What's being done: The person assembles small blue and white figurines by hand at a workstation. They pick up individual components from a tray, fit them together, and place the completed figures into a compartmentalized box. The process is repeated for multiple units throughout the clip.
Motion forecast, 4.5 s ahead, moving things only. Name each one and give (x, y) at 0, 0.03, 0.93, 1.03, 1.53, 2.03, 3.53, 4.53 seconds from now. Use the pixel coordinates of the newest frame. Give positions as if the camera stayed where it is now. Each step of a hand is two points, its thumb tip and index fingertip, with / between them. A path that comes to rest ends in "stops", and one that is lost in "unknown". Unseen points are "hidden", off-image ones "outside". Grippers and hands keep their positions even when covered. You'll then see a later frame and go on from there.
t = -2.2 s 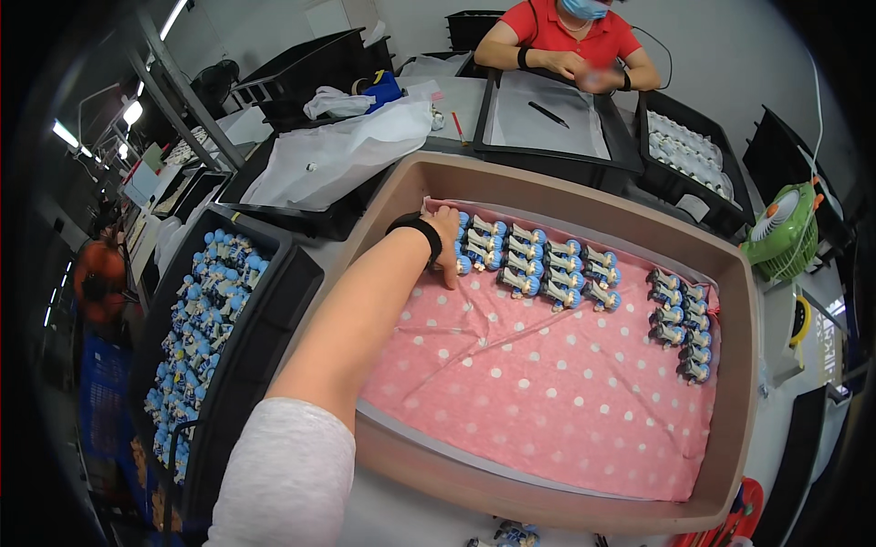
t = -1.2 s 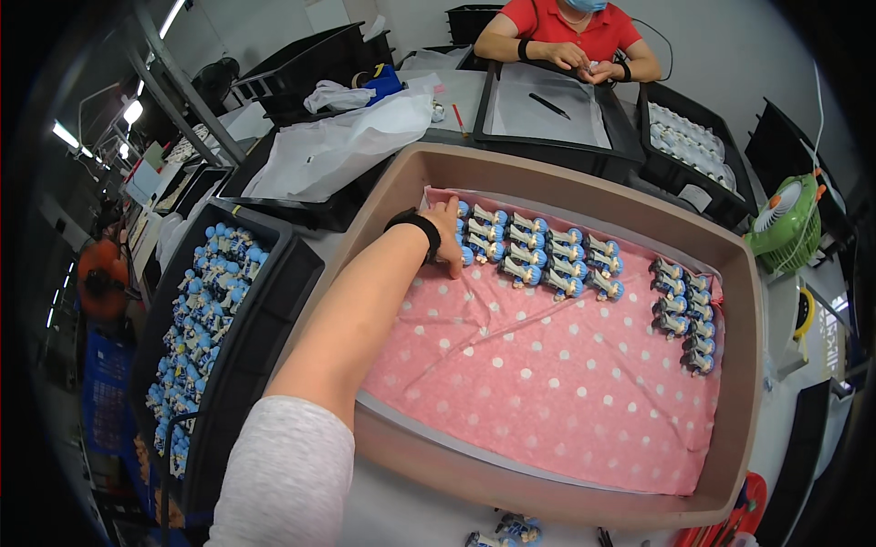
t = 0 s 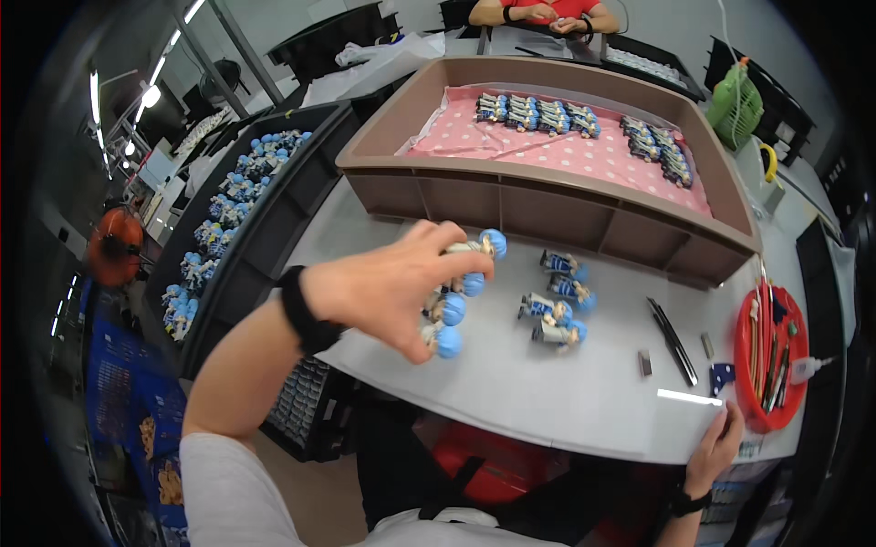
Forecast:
bunch of blue-haired figurines: (457, 293) (459, 298) (486, 285) stops
blue-haired figurine with white cape: hidden hidden (429, 270) (439, 269) (429, 292) (502, 373) (510, 386) (513, 398)
small gray sanding block: (645, 362) (645, 362) (645, 362) (645, 362) (645, 362) hidden (584, 396) (550, 395)
left hand: (428, 326)/(486, 253) (433, 337)/(483, 270) (420, 322)/(420, 292) (434, 296)/(433, 262) (434, 314)/(429, 275) (512, 394)/(505, 340) (510, 400)/(507, 373) (517, 421)/(517, 390)
right hand: (726, 419)/(733, 408) (726, 414)/(732, 404) (725, 391)/(725, 390) (726, 394)/(727, 393) (725, 410)/(730, 403) (641, 398)/(644, 362) (591, 408)/(589, 376) (558, 396)/(565, 382)

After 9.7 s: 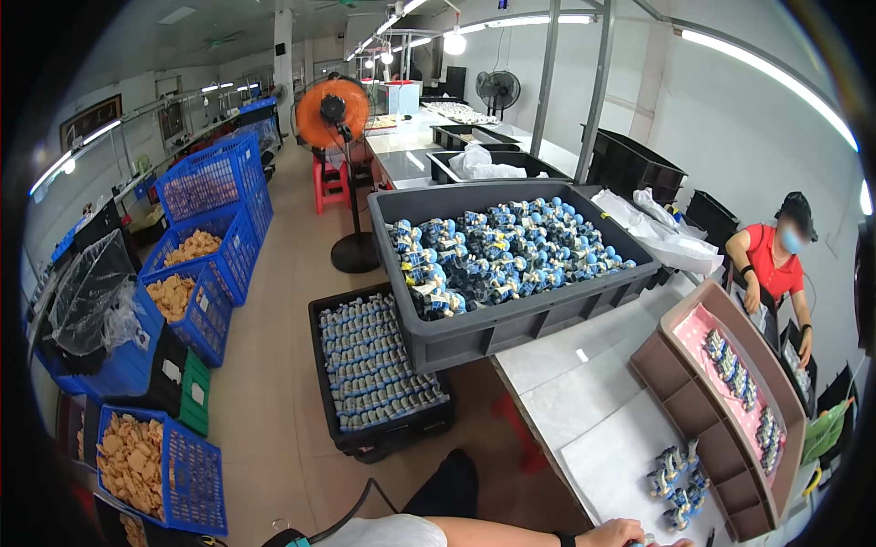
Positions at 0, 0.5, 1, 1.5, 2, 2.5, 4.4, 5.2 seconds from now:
blue-haired figurine with white cape: (638, 546) (636, 545) (634, 544) (629, 541) outside (640, 499) (638, 508) (629, 502)
left hand: outside/(645, 544) outside/(640, 546) outside/(632, 543) outside/(626, 540) outside/(640, 540) (644, 488)/(653, 480) (638, 494)/(645, 491) (631, 491)/(642, 481)
right hand: (659, 544)/outside outside outside outside/(713, 539) outside/(678, 544) (627, 519)/(633, 507) (630, 523)/(654, 508) (620, 528)/(641, 508)

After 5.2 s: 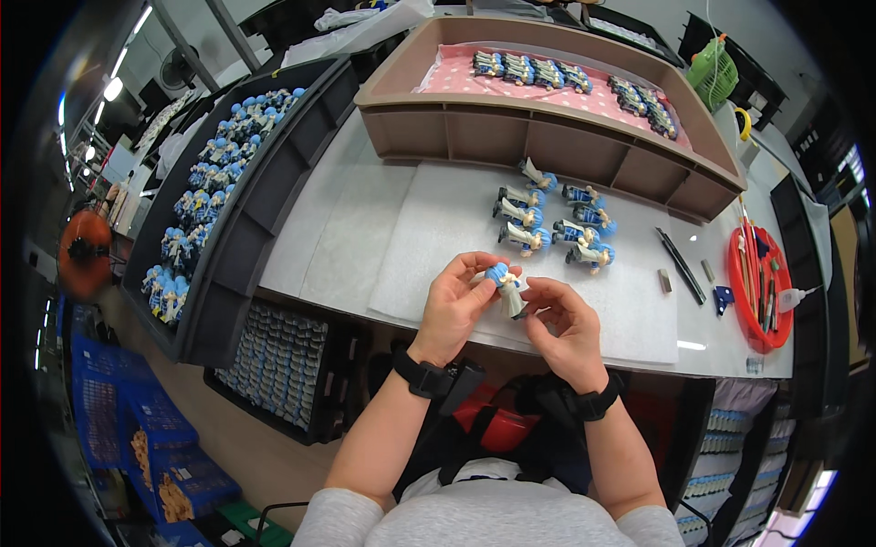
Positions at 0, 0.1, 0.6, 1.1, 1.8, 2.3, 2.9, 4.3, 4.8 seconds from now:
blue-haired figurine with white cape: (506, 289) (505, 288) (523, 288) (757, 429) hidden hidden hidden hidden hidden
left hand: (492, 278)/(498, 255) (491, 280)/(497, 255) (467, 265)/(478, 250) (478, 278)/(480, 266) (487, 288)/(485, 276) (484, 298)/(492, 284) (518, 305)/(525, 290) stops
right hand: (529, 319)/(530, 282) (532, 319)/(529, 282) (565, 321)/(562, 298) (754, 434)/(757, 430) (740, 429)/(743, 426) (747, 429)/(751, 428) (715, 310)/(717, 274) (623, 225)/(615, 207) (620, 228)/(619, 212)

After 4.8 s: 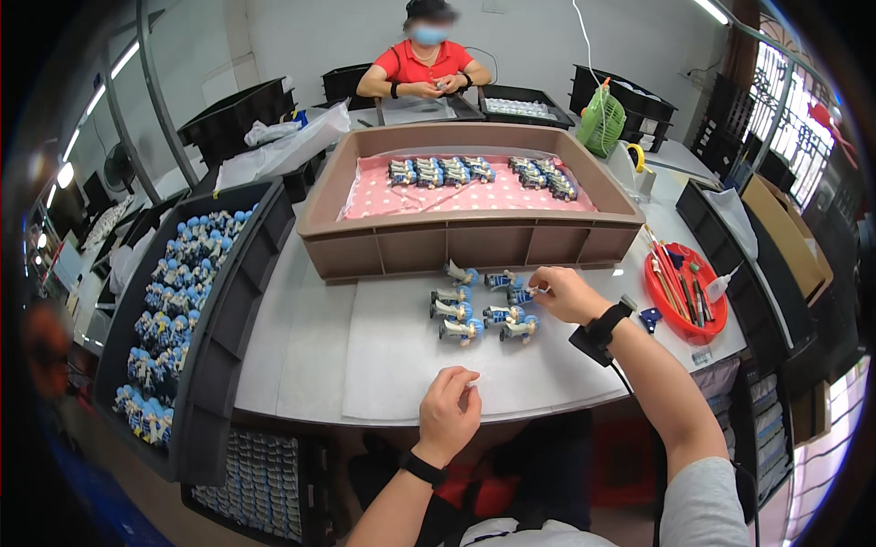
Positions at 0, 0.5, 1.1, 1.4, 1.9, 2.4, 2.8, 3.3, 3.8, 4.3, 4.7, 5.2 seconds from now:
blue-haired figurine with white cape: (524, 294) (502, 373) (468, 375) (467, 377) (465, 382) (477, 378) (469, 373) (463, 372) (464, 374) (473, 379) (466, 375) (458, 378)
left hand: (470, 389)/(473, 377) (475, 387)/(471, 368) (467, 386)/(458, 359) (477, 384)/(461, 360) (472, 385)/(463, 367) (464, 381)/(461, 358) (458, 374)/(454, 351) (444, 362)/(452, 352) (447, 369)/(448, 351) (460, 374)/(462, 357) (454, 378)/(451, 354) (448, 386)/(437, 354)
right hand: (536, 298)/(533, 285) (515, 352)/(510, 356) (488, 379)/(480, 356) (489, 382)/(480, 359) (489, 387)/(478, 364) (495, 373)/(484, 354) (473, 401)/(476, 351) (473, 401)/(475, 359) (478, 398)/(482, 358) (483, 394)/(486, 358) (482, 392)/(483, 359) (481, 392)/(476, 364)

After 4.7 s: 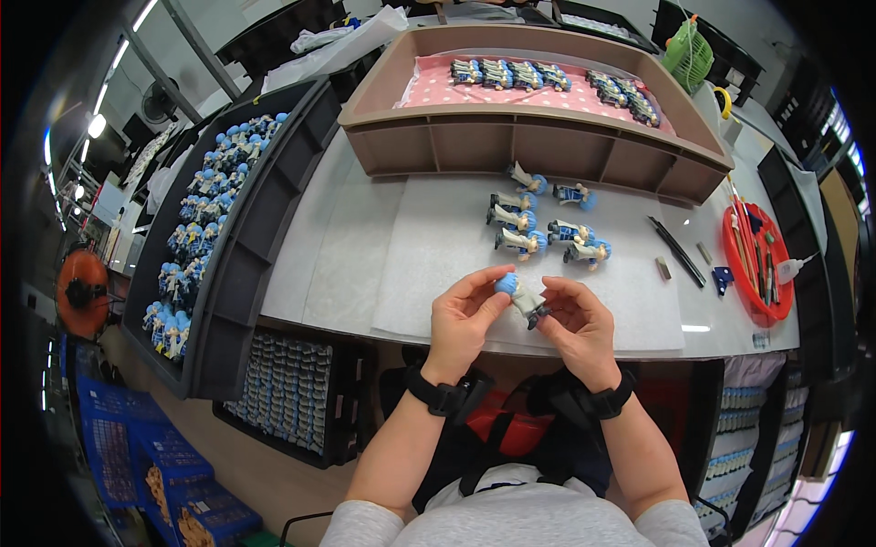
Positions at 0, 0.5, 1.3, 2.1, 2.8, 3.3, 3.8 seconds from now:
blue-haired figurine with white cape: (521, 297) (511, 298) (737, 375) hidden hidden hidden hidden
left hand: (508, 298)/(508, 269) (499, 306)/(492, 267) (490, 295)/(486, 280) (499, 289)/(489, 273) (502, 286)/(494, 274) stops
right hand: (537, 319)/(544, 281) (535, 319)/(534, 285) (741, 385)/(743, 370) (755, 401)/(757, 401) (708, 426)/(713, 404) (717, 423)/(728, 401) (735, 415)/(744, 399)

